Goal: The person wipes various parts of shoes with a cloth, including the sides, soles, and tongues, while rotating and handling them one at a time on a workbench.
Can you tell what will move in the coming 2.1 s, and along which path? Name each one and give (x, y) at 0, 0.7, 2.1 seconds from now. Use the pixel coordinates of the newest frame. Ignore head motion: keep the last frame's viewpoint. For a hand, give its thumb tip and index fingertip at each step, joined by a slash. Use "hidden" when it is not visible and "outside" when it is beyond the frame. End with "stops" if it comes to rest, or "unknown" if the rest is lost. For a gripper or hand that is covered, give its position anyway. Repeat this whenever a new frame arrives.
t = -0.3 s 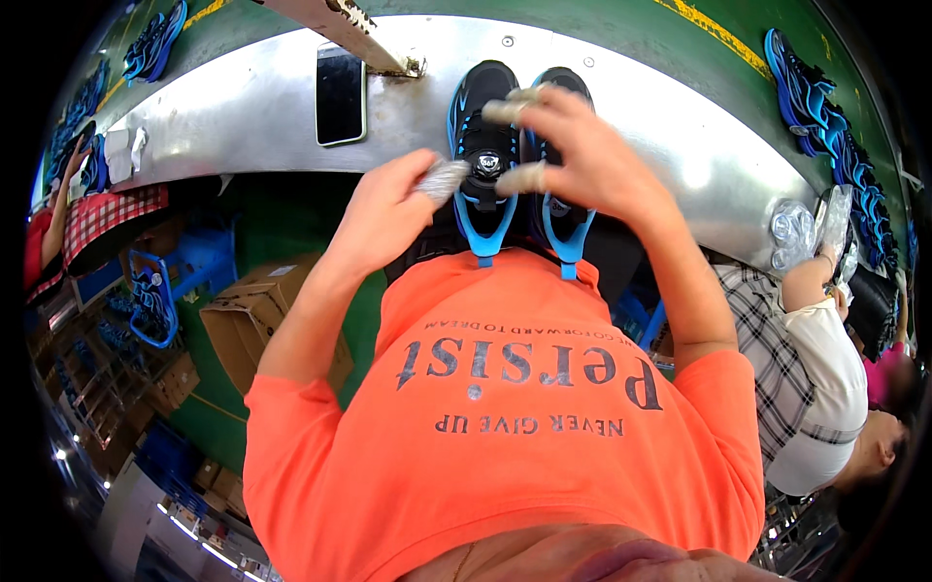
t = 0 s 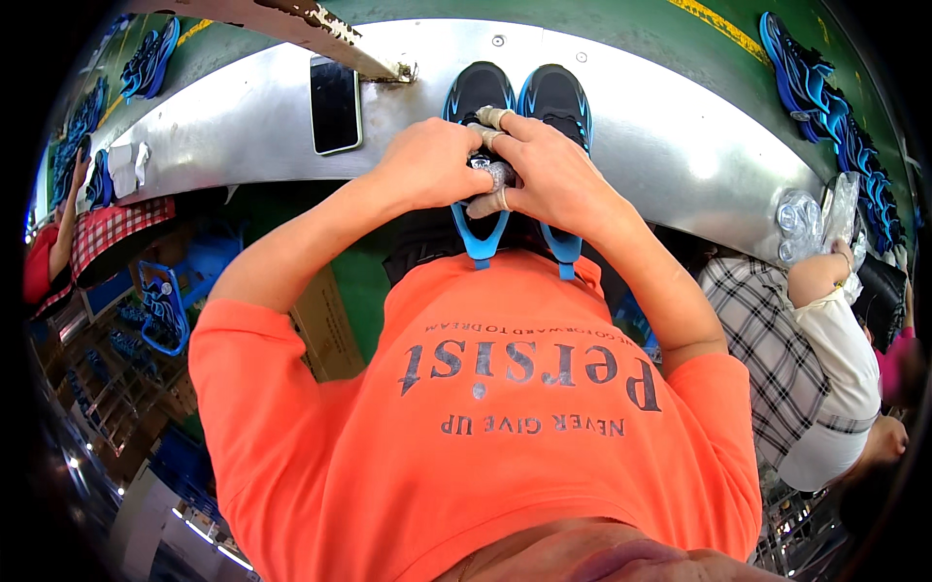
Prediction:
black and blue sneaker: (481, 156) (484, 154) (500, 124)
black and blue sneaker: (558, 157) (558, 157) (584, 139)
left hand: (478, 180)/(471, 163) (486, 179)/(468, 158) (567, 215)/(561, 196)
right hand: (485, 203)/(482, 138) (495, 197)/(485, 127) (617, 97)/(596, 86)

